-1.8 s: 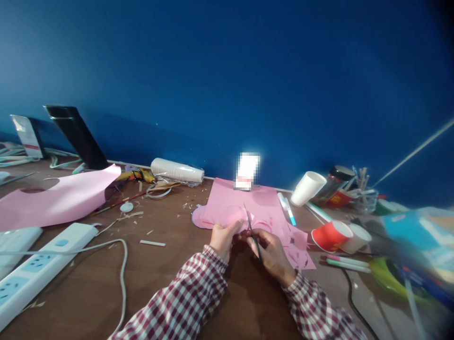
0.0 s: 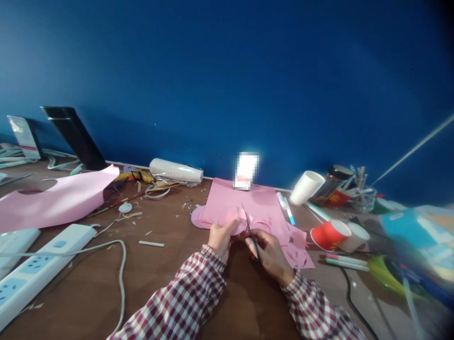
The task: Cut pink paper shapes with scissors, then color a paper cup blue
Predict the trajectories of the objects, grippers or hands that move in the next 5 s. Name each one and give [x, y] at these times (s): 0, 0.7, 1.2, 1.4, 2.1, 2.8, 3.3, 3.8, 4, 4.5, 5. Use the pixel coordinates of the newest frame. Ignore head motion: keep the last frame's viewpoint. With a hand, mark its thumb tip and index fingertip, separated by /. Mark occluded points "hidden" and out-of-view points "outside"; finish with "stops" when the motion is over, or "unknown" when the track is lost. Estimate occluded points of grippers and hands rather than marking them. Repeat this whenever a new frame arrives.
right hand: [247, 239]/[243, 237] [247, 239]/[242, 237] [247, 239]/[243, 237] [247, 238]/[243, 237] [249, 238]/[247, 241] [256, 235]/[253, 231] [256, 238]/[257, 223] [254, 240]/[253, 225] [253, 244]/[248, 233] [255, 243]/[252, 229] [253, 245]/[246, 238]

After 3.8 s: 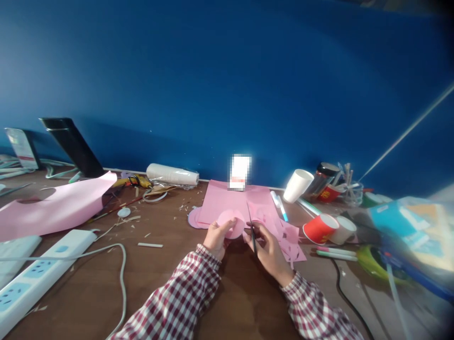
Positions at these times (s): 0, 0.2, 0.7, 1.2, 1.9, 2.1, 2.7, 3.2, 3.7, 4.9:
right hand: [247, 236]/[246, 223] [246, 240]/[241, 230] [247, 238]/[245, 226] [246, 241]/[240, 235] stops

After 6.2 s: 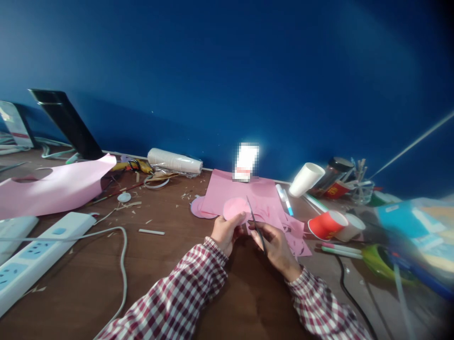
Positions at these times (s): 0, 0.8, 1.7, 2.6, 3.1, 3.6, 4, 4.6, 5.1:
right hand: [252, 232]/[249, 227] [250, 234]/[247, 228] [252, 233]/[248, 226] [251, 234]/[247, 227] [252, 233]/[248, 227] [253, 233]/[248, 228] [252, 234]/[248, 230] [252, 234]/[248, 232] [255, 229]/[257, 220]

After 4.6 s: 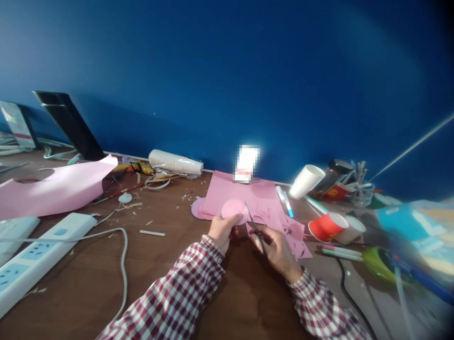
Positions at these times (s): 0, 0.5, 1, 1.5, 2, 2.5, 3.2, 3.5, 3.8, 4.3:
black-handled scissors: [255, 229] [258, 228] [266, 225] stops
pink paper circle: [235, 211] [234, 210] [233, 205] [189, 200] [188, 198] [193, 203] [196, 205] [194, 201] [197, 201] [197, 205]
left hand: [244, 214]/[238, 219] [241, 211]/[238, 212] [239, 208]/[233, 210] [189, 206]/[190, 202] [190, 204]/[191, 198] [192, 208]/[193, 205] [195, 200]/[199, 200] [193, 198]/[195, 196] [195, 198]/[195, 196] [195, 204]/[194, 197]
right hand: [252, 236]/[249, 233] [256, 231]/[257, 222] [263, 225]/[267, 227] stops

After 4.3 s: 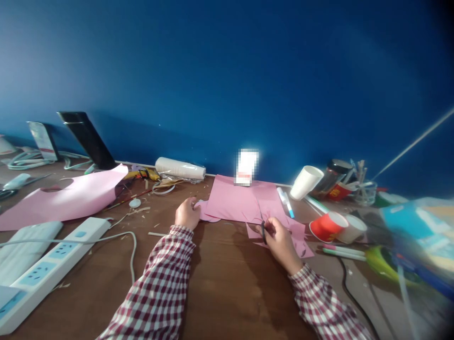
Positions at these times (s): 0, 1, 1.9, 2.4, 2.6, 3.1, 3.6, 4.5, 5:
black-handled scissors: [263, 227] [260, 226] [237, 218] stops
red paper cup: [328, 227] [328, 227] [328, 227] [326, 224] [309, 210] [303, 204] [298, 199] stops
left hand: [199, 207]/[198, 200] [250, 220]/[240, 200] [242, 216]/[245, 217] [247, 220]/[246, 220] [248, 220]/[247, 221] [247, 220]/[247, 221] [246, 219]/[247, 221] [247, 219]/[247, 221] [242, 215]/[245, 218]
right hand: [260, 226]/[265, 230] [259, 227]/[263, 228] [282, 224]/[281, 220] [324, 225]/[339, 215] [307, 214]/[316, 202] [301, 207]/[318, 195] unknown

